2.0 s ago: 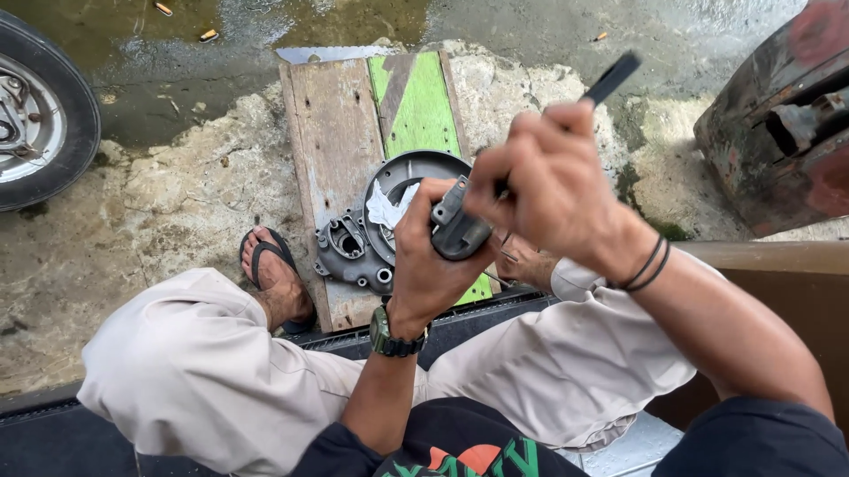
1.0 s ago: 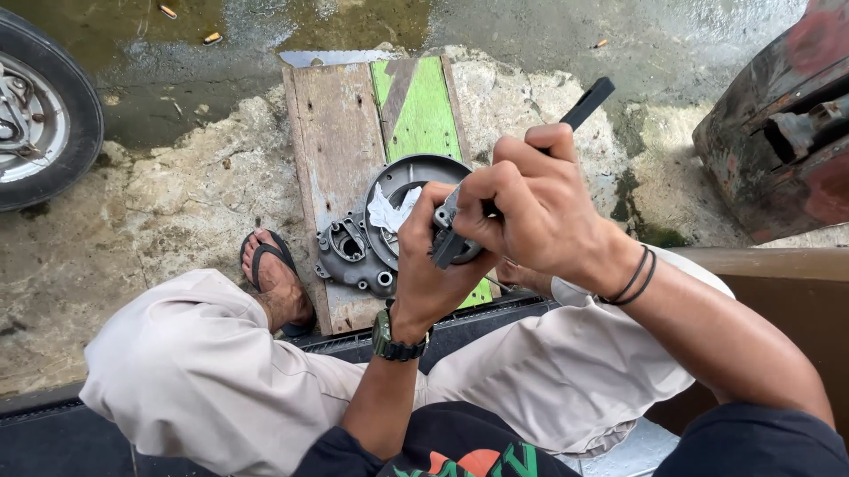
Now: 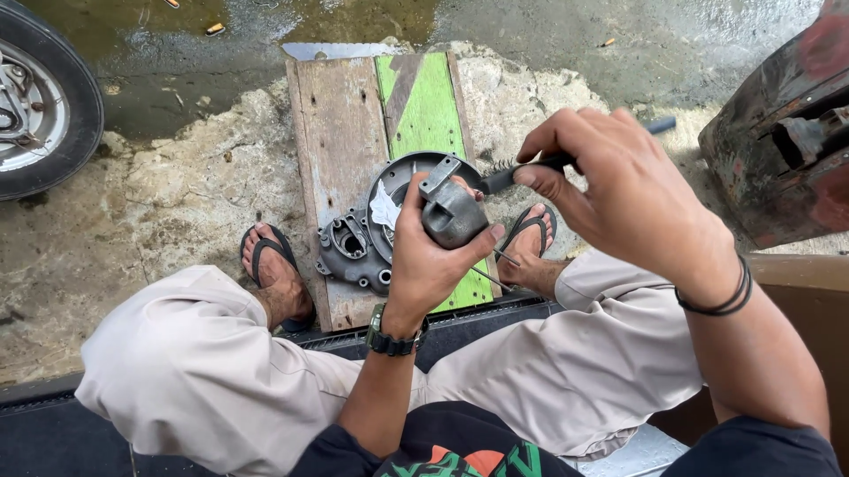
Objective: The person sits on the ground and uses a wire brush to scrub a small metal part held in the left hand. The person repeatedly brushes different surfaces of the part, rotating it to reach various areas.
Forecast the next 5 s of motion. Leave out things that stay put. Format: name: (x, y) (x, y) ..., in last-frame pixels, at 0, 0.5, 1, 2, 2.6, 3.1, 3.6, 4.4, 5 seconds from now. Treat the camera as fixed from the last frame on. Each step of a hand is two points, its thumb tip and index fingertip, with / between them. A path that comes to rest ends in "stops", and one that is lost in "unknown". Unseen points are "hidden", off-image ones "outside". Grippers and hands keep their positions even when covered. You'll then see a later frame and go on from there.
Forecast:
small gray cast metal housing: (452, 208) (441, 191) (420, 195) (421, 191) (431, 184) (424, 179) (455, 168) (442, 194) (437, 193)
black-handled wire brush: (573, 156) (517, 217) (499, 215) (507, 184) (515, 168) (504, 178) (540, 153) (534, 194) (527, 195)
left hand: (502, 227)/(461, 190) (447, 227)/(444, 168) (384, 185)/(410, 166) (338, 210)/(387, 181) (383, 191)/(401, 148) (371, 183)/(405, 136) (371, 176)/(426, 123) (403, 197)/(414, 148) (398, 197)/(409, 149)
right hand: (519, 175)/(535, 159) (482, 234)/(496, 210) (466, 225)/(490, 222) (460, 209)/(453, 142) (465, 188)/(471, 138) (475, 186)/(477, 145) (515, 155)/(530, 141) (502, 197)/(495, 169) (488, 194)/(492, 174)

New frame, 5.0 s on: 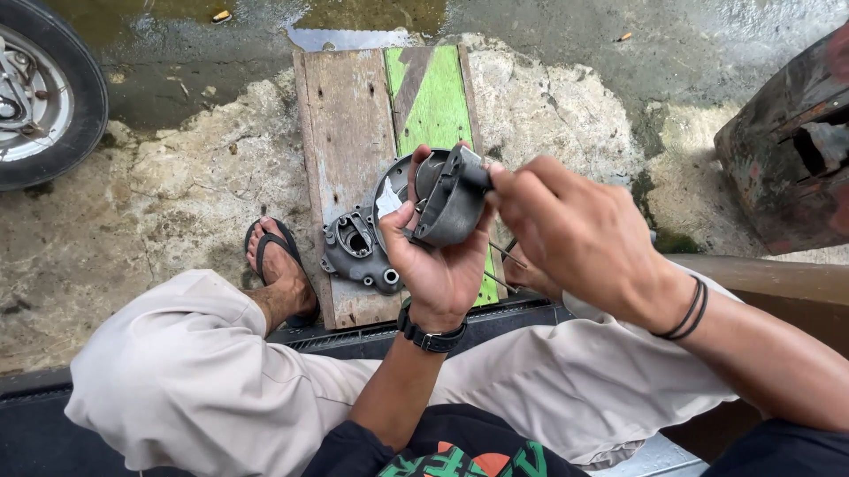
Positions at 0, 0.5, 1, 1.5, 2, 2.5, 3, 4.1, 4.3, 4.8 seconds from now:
small gray cast metal housing: (448, 199) (446, 196) (453, 197) (461, 201) stops
black-handled wire brush: (544, 205) (551, 189) (558, 172) (577, 141) (542, 184) (580, 144) (550, 185) (587, 147) (546, 195) (591, 136)
left hand: (408, 202)/(420, 152) (405, 199)/(421, 146) (413, 197)/(431, 146) (422, 194)/(444, 151) (422, 195)/(445, 150) (423, 212)/(440, 152) (430, 204)/(444, 155) (450, 218)/(437, 161) (447, 215)/(437, 162) (446, 221)/(432, 159)
right hand: (502, 203)/(507, 183) (491, 230)/(483, 216) (513, 214)/(489, 220) (528, 175)/(508, 182) (473, 248)/(472, 231) (537, 135)/(530, 122) (482, 194)/(483, 186) (533, 147)/(519, 137) (474, 207)/(475, 205) (542, 131)/(535, 120)

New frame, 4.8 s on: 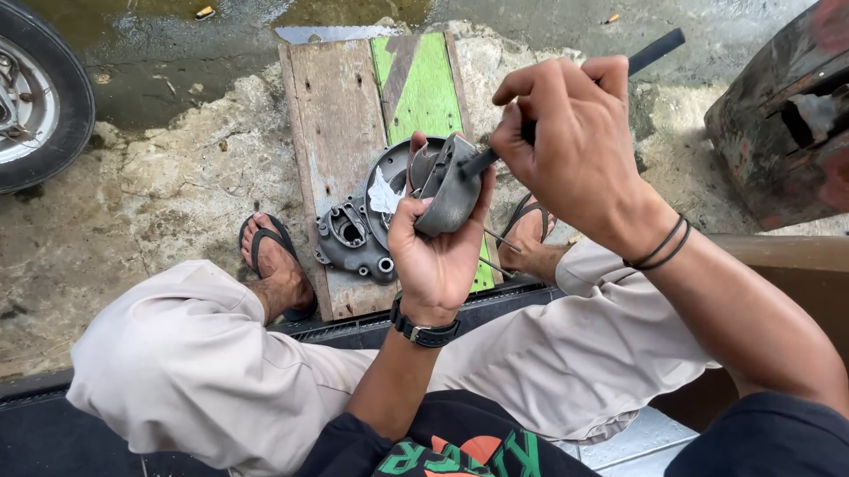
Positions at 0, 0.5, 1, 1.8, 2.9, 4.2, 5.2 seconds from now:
black-handled wire brush: (570, 105) (536, 160) (565, 113) (547, 146) (524, 166) (530, 158) (546, 140)
right hand: (522, 103)/(514, 92) (464, 182)/(467, 182) (515, 112)/(503, 110) (473, 188)/(490, 199) (451, 197)/(454, 189) (457, 192)/(463, 184) (468, 179)/(481, 170)

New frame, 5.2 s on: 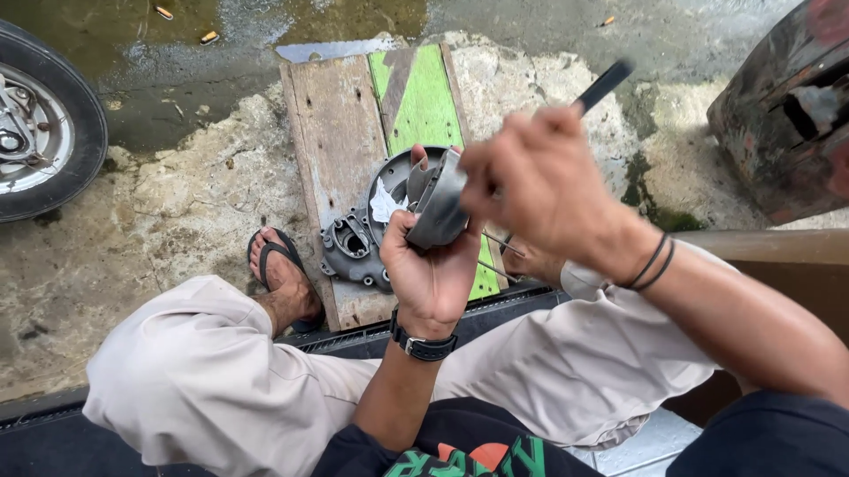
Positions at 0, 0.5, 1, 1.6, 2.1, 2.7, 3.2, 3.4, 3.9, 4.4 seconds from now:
small gray cast metal housing: (438, 201) (434, 203) (430, 201) (427, 199) (432, 199) (441, 202) (439, 201) (435, 202) (438, 201) (418, 196)
black-handled wire brush: (535, 148) (533, 162) (551, 129) (540, 135) (502, 190) (541, 151) (555, 127) (518, 184) (552, 125) (505, 165)
left hand: (421, 211)/(412, 151) (415, 216)/(412, 154) (410, 216)/(409, 156) (406, 212)/(415, 157) (417, 209)/(424, 173) (431, 214)/(426, 151) (419, 216)/(419, 155) (421, 214)/(425, 150) (420, 220)/(414, 156) (402, 213)/(392, 150)
right hand: (460, 190)/(472, 180) (474, 191)/(476, 199) (490, 142)/(491, 148) (469, 160)/(478, 163) (444, 219)/(442, 229) (482, 189)/(478, 191) (501, 136)/(488, 136) (447, 209)/(453, 207) (498, 129)/(491, 130) (469, 179)/(474, 159)

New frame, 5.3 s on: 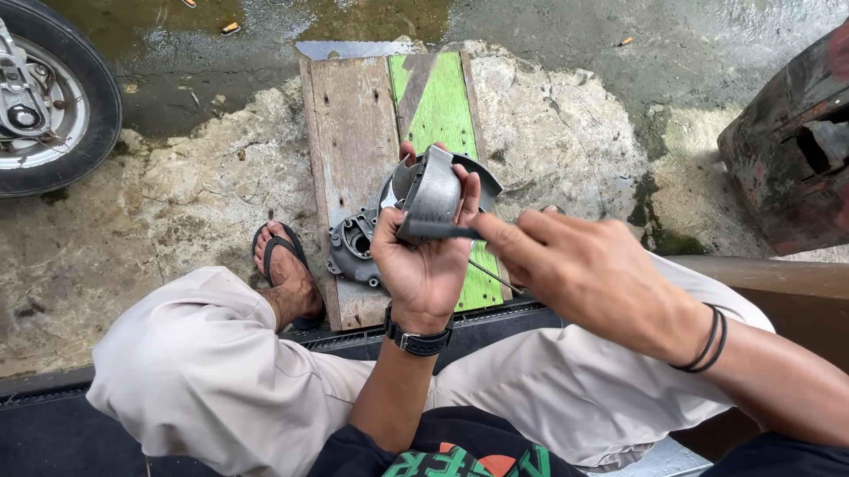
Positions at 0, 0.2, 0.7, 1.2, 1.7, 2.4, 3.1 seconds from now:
black-handled wire brush: (501, 236) (525, 200) (520, 209) (505, 234) (524, 206) (506, 240) (529, 201)
right hand: (504, 257)/(480, 219) (527, 219)/(510, 184) (510, 251)/(498, 197) (497, 254)/(488, 222) (512, 233)/(503, 189) (498, 254)/(479, 217) (518, 210)/(511, 184)

